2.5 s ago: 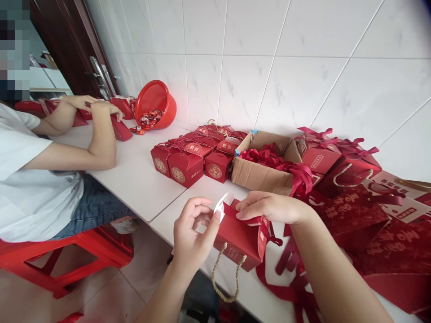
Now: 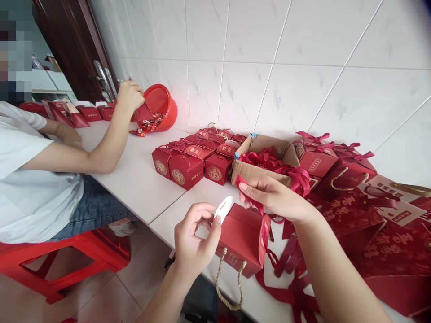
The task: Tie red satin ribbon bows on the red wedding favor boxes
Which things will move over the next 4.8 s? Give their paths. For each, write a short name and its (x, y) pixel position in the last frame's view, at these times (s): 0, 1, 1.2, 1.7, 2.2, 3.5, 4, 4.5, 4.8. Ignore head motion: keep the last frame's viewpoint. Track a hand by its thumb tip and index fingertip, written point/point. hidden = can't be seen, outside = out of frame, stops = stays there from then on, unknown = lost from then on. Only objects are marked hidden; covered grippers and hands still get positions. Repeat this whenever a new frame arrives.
red satin ribbon: (257, 206) (251, 222) (249, 223) (247, 219) (251, 216) (257, 220) (252, 220) (247, 226) (252, 229)
left hand: (218, 218)/(215, 213) (220, 221)/(215, 216) (218, 216)/(217, 214) (219, 205)/(214, 216) (183, 200)/(178, 201) (206, 199)/(207, 207) (182, 173)/(179, 185) (212, 135)/(214, 144) (253, 123)/(250, 130)
right hand: (238, 187)/(244, 206) (228, 212)/(247, 222) (228, 215)/(247, 225) (242, 201)/(255, 218) (311, 231)/(312, 235) (332, 272)/(318, 262) (358, 277)/(337, 292) (357, 184)/(329, 178) (350, 141)/(323, 163)

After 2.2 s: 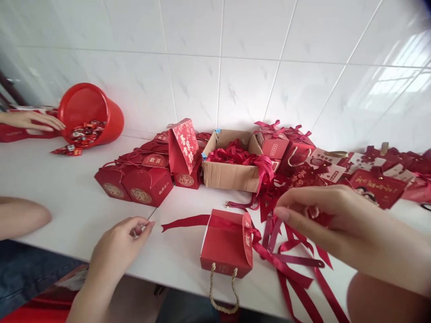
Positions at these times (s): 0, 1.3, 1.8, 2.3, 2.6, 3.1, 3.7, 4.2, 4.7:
red favor box with gold rope handle: (227, 242) (227, 242) (227, 242) (227, 242) (227, 242) (230, 249) (227, 269) stops
red satin ribbon: (229, 223) (235, 226) (230, 230) (223, 249) (228, 252) (230, 253) (233, 212) (240, 206) (236, 200)
left hand: (154, 224)/(148, 227) (179, 218)/(182, 226) (141, 198)/(140, 214) (163, 150)/(168, 159) (207, 130)/(206, 136) (215, 139)/(211, 151) (253, 150)/(233, 132) (242, 181)/(239, 188) (236, 193)/(246, 176)
right hand: (282, 222)/(284, 224) (304, 243)/(293, 240) (321, 240)/(310, 258) (307, 170)/(287, 167) (295, 136)/(279, 158) (316, 126)/(291, 144) (251, 151)/(259, 173) (262, 162)/(269, 190) (254, 188)/(273, 213)

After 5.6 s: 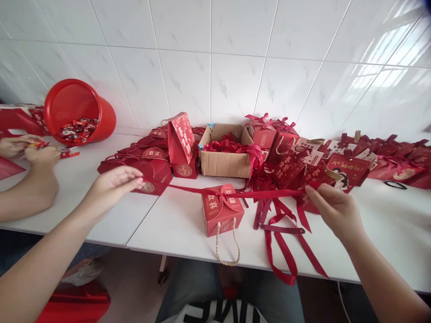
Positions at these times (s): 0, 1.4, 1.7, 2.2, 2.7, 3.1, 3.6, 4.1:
left hand: (146, 177)/(142, 176) (220, 198)/(197, 199) (220, 191)/(201, 200) (213, 198)/(201, 204) (215, 204)/(201, 213) (212, 202)/(197, 209) (209, 202)/(209, 200) (224, 187)/(226, 190)

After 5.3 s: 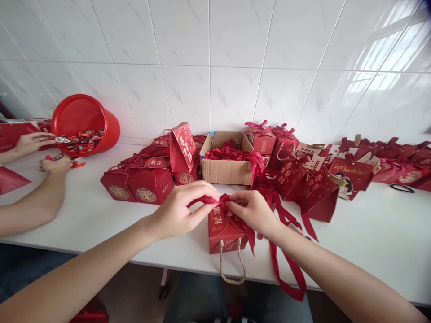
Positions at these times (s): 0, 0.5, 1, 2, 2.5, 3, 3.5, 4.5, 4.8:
red favor box with gold rope handle: (226, 230) (226, 229) (225, 229) (227, 230) (226, 232) (224, 235) (221, 237) (222, 240) (222, 241)
red satin ribbon: (223, 203) (228, 198) (228, 199) (224, 205) (225, 208) (227, 212) (226, 214) (224, 221) (225, 221)
left hand: (214, 202)/(218, 203) (227, 181)/(229, 176) (210, 188)/(210, 180) (222, 211)/(220, 211) (219, 205)/(220, 211) (220, 207)/(222, 204) (222, 213)/(222, 213) (220, 215)/(221, 216) (220, 216)/(221, 214)
right hand: (227, 204)/(223, 210) (222, 207)/(229, 221) (223, 205)/(230, 220) (229, 203)/(227, 203) (232, 209)/(225, 212) (228, 208)/(225, 218) (228, 214)/(221, 217) (236, 209)/(232, 207) (231, 210)/(228, 207)

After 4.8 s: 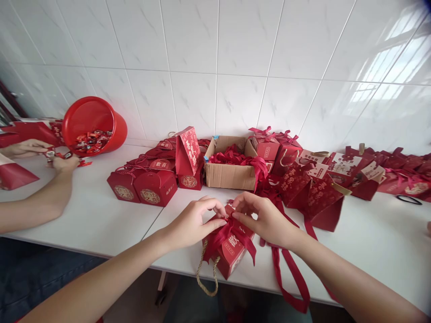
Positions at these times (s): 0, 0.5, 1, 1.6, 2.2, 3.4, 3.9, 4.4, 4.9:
red satin ribbon: (229, 225) (222, 231) (221, 233) (220, 233) (221, 232) (227, 225) (230, 225) stops
left hand: (224, 221)/(225, 219) (221, 218)/(220, 221) (230, 215)/(221, 225) (230, 214)/(228, 228) (231, 212)/(223, 223) (232, 217)/(221, 225) (234, 225)/(231, 223) stops
right hand: (235, 214)/(232, 212) (251, 234)/(221, 234) (248, 235)/(221, 237) (248, 235)/(219, 239) (248, 236)/(219, 236) (242, 218)/(242, 219) (246, 212)/(249, 213) (237, 211)/(243, 220) (241, 204)/(247, 211)

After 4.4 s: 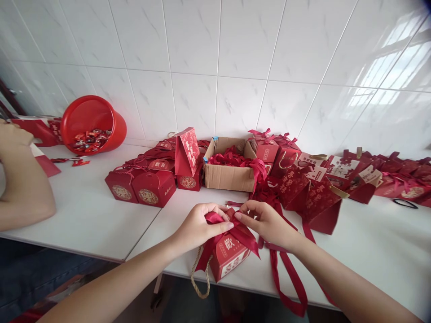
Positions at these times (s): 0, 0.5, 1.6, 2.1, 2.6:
red satin ribbon: (230, 225) (229, 226) (230, 225) (220, 230) (219, 232)
left hand: (233, 225)/(228, 225) (234, 226)/(226, 225) (231, 222)/(225, 224) (221, 206)/(229, 210) (221, 209)/(217, 220)
right hand: (236, 213)/(241, 221) (240, 205)/(246, 213) (247, 203)/(252, 215) (226, 227)/(225, 229) (227, 228)/(225, 228)

